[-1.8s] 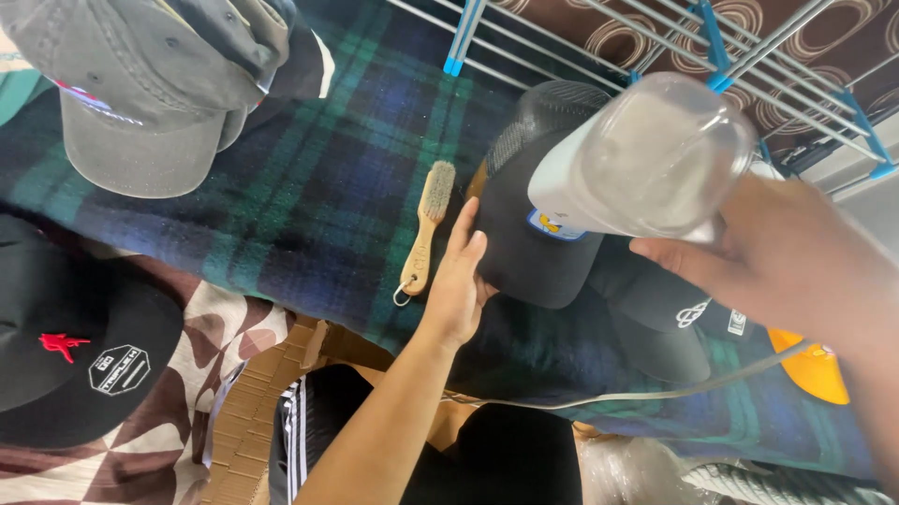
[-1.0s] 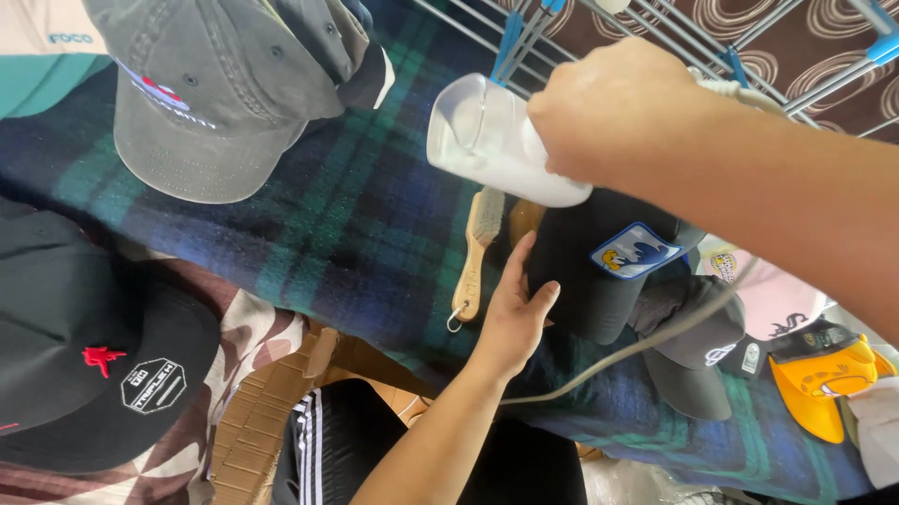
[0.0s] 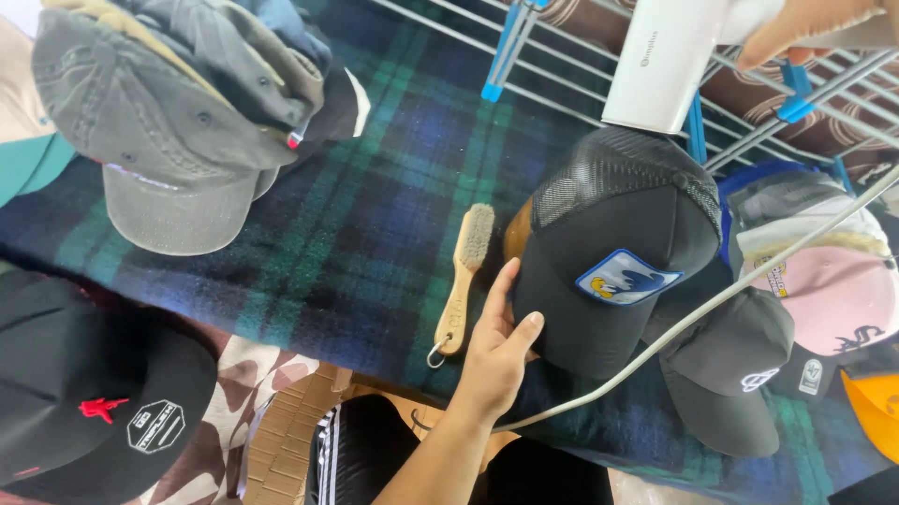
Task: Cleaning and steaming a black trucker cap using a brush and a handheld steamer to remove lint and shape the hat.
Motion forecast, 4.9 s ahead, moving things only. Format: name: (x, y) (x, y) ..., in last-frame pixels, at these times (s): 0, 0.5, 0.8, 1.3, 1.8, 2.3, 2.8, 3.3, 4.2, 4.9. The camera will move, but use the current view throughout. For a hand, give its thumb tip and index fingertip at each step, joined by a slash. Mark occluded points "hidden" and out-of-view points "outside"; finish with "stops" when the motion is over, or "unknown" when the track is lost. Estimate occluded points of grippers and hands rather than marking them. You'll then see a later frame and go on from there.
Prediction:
black trucker cap with blue bird patch: (615, 245) (619, 249) (623, 253) (623, 258) (623, 257) (613, 249) (615, 249) (613, 267) (614, 275) (617, 262)
white handheld steamer: (671, 59) (738, 111) (728, 140) (760, 209) (768, 296) (802, 321) (806, 346) (813, 269) (680, 192) (825, 248)
right hand: (799, 75)/(801, 37) (757, 159)/(779, 164) (731, 191)/(748, 204) (741, 254)/(746, 257) (736, 330)/(735, 331) (739, 356)/(735, 360) (734, 388)/(736, 371) (804, 338)/(811, 311) (727, 228)/(782, 209) (814, 315)/(815, 304)

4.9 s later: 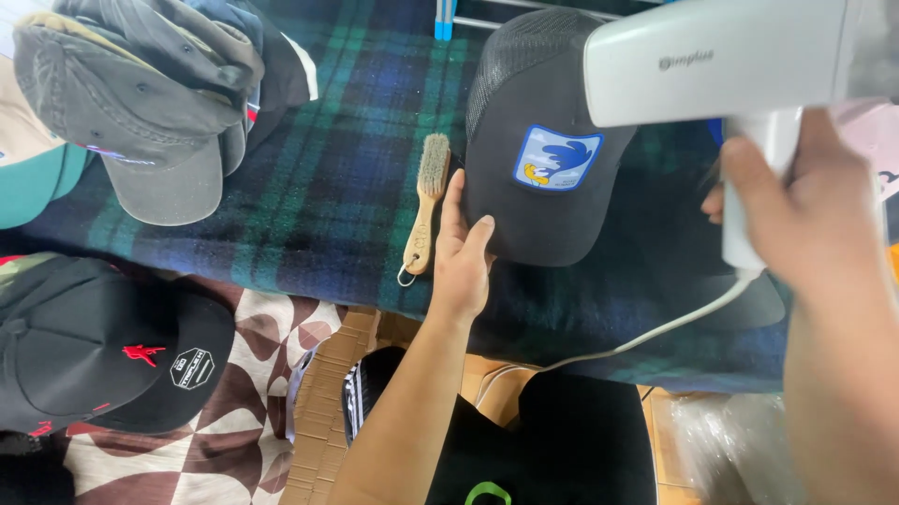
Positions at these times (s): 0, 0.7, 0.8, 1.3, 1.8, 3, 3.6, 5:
black trucker cap with blue bird patch: (548, 140) (553, 139) (552, 135) (549, 126) (567, 127) (556, 140) (564, 141) (564, 141)
white handheld steamer: (737, 67) (768, 63) (764, 111) (630, 238) (478, 216) (724, 205) (873, 330) outside
dark gray cap with white logo: (709, 274) (709, 274) (709, 274) (709, 274) (709, 274) (709, 274) (709, 274) outside
left hand: (485, 216)/(460, 171) (484, 216)/(461, 168) (485, 216)/(462, 168) (483, 214)/(456, 168) (456, 206)/(454, 169) (451, 199)/(456, 165) (561, 298)/(552, 257) (853, 259)/(843, 239)
right hand: (734, 138)/(748, 132) (764, 111)/(758, 122) (745, 162)/(737, 172) (566, 285)/(559, 278) (467, 273)/(485, 244) (675, 241)/(670, 239) (825, 363)/(797, 347) outside

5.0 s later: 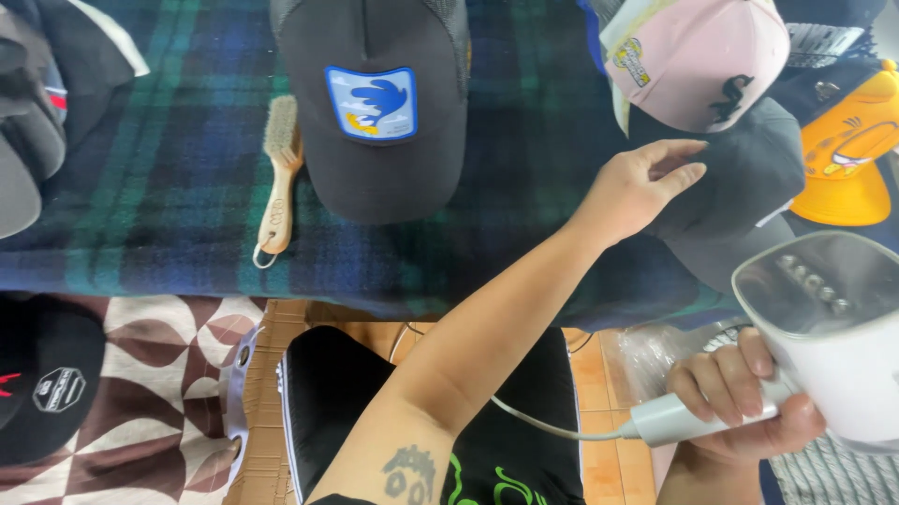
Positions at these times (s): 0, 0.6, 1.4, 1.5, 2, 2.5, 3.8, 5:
black trucker cap with blue bird patch: (377, 91) (377, 91) (379, 79) (376, 77) (381, 78) (384, 57) (407, 77) (230, 80)
white handheld steamer: (832, 337) (580, 119) (568, 135) (564, 127) (556, 129) (556, 129) (556, 129) (626, 115)
dark gray cap with white logo: (733, 189) (716, 225) stops
left hand: (694, 171)/(693, 152) (317, 211)/(289, 186) (341, 156)/(316, 120) (342, 158)/(314, 119) (357, 166)/(307, 113) (348, 148)/(295, 88) (432, 159)/(441, 141) (297, 174)/(286, 123)
right hand: (799, 399)/(757, 373) (562, 143)/(550, 149) (563, 138)/(553, 168) (561, 137)/(559, 177) (509, 172)/(523, 146) (462, 152)/(478, 114) (440, 237)/(430, 243) (564, 192)/(579, 175)

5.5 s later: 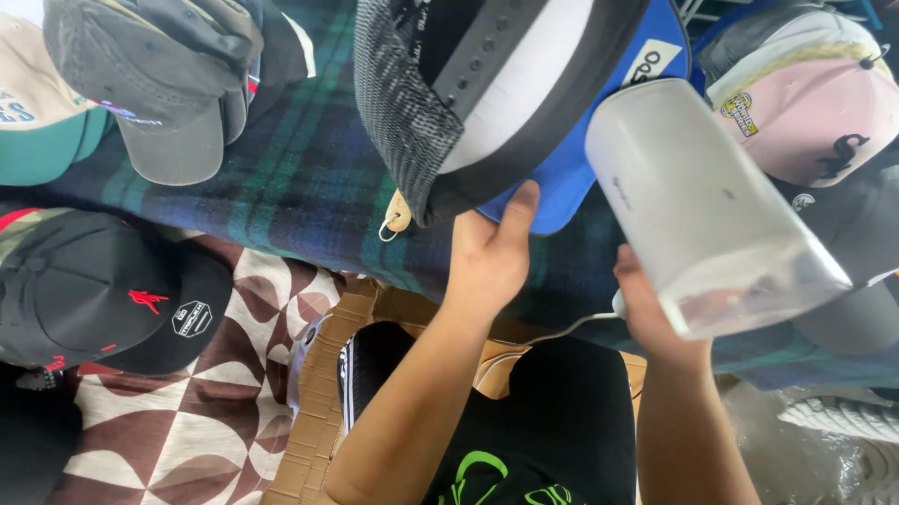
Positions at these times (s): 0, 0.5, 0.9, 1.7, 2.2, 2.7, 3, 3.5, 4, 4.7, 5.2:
black trucker cap with blue bird patch: (513, 98) (499, 93) (532, 89) (496, 76) (488, 70) (550, 67) (528, 67) (525, 68) (548, 66) (501, 78) (508, 84)
white handheld steamer: (709, 203) (729, 182) (736, 178) (709, 156) (724, 157) (666, 206) (646, 209) (647, 220) (634, 205) (640, 220) (675, 195)
left hand: (527, 183)/(520, 163) (539, 189)/(507, 135) (546, 191)/(515, 137) (538, 149)/(507, 95) (529, 136)/(512, 79) (508, 127)/(509, 166) (461, 139)/(507, 119) (458, 142)/(519, 97) (446, 133)/(552, 113) (439, 132)/(510, 91) (473, 142)/(525, 92)
right hand: (629, 249)/(647, 245) (640, 229)/(677, 202) (646, 220)/(667, 219) (641, 208)/(667, 190) (633, 228)/(625, 263) (606, 258)/(614, 288) (602, 261)/(616, 264) (593, 271)/(630, 226) (589, 262)/(622, 223) (599, 252)/(633, 217) (633, 240)/(668, 207)

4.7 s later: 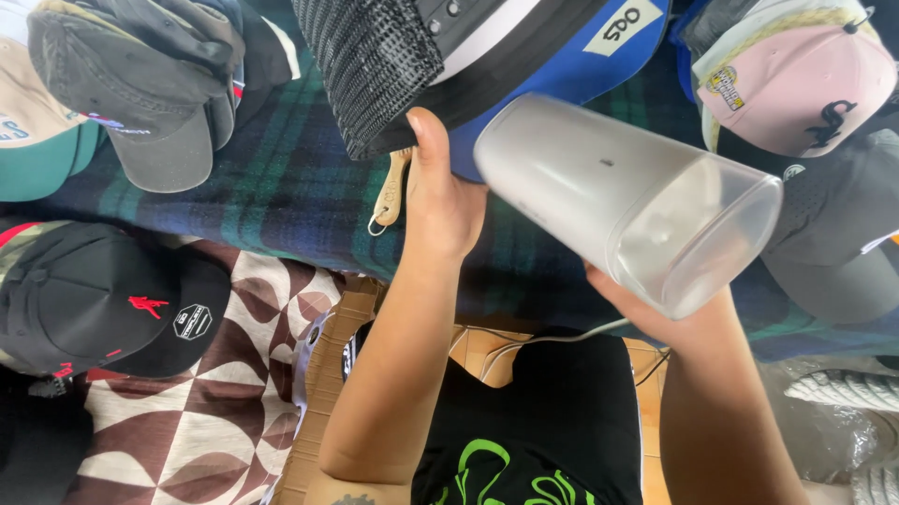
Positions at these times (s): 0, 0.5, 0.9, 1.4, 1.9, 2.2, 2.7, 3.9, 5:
black trucker cap with blue bird patch: (471, 63) (477, 68) (459, 72) (458, 96) (446, 119) (369, 156) (364, 208) (539, 177) (551, 196)
white handheld steamer: (625, 199) (659, 174) (667, 164) (697, 140) (726, 117) (665, 102) (639, 120) (656, 98) (656, 98)
left hand: (413, 122)/(482, 76) (445, 129)/(496, 76) (428, 124)/(493, 79) (477, 155)/(470, 231) (433, 184)/(450, 217) (377, 229)/(380, 259) (375, 276)/(367, 270) (448, 229)/(418, 167) (500, 162)/(482, 188)
right hand: (586, 234)/(617, 196) (619, 219)/(652, 184) (627, 203)/(660, 170) (645, 197)/(676, 166) (671, 176)/(681, 190) (651, 176)/(680, 158) (611, 179)/(638, 145) (637, 223)/(650, 184) (612, 227)/(625, 176)

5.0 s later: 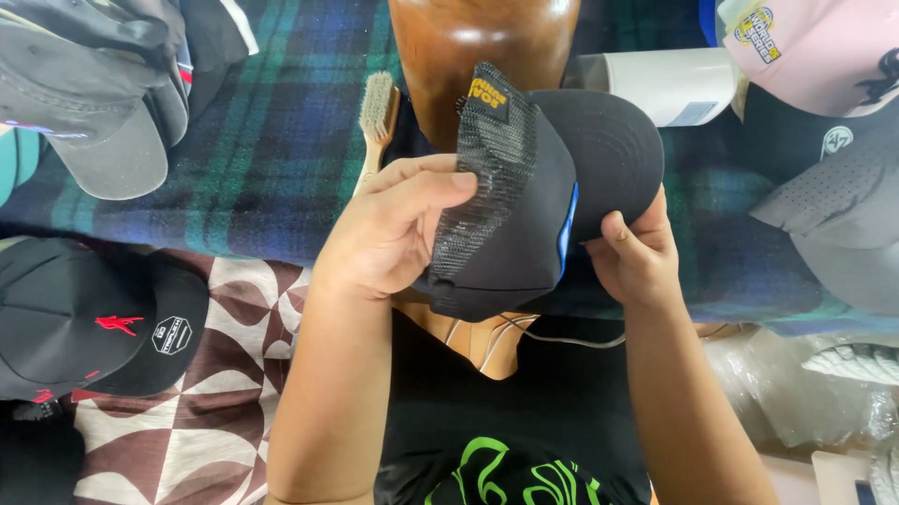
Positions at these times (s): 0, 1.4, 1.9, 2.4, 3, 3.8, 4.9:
black trucker cap with blue bird patch: (537, 189) (556, 141) (614, 170) (753, 130) (863, 90) (863, 68) (857, 76)
dark gray cap with white logo: (837, 217) (837, 217) (872, 203) outside outside outside (867, 291)
left hand: (466, 163)/(446, 195) (498, 218)/(493, 215) (545, 217)/(546, 195) (648, 136)/(661, 108) (803, 69)/(778, 63) (817, 138)/(780, 70) (844, 265)/(810, 232)
right hand: (611, 217)/(626, 154) outside outside outside outside (881, 196)/(864, 192) (878, 186)/(854, 193)

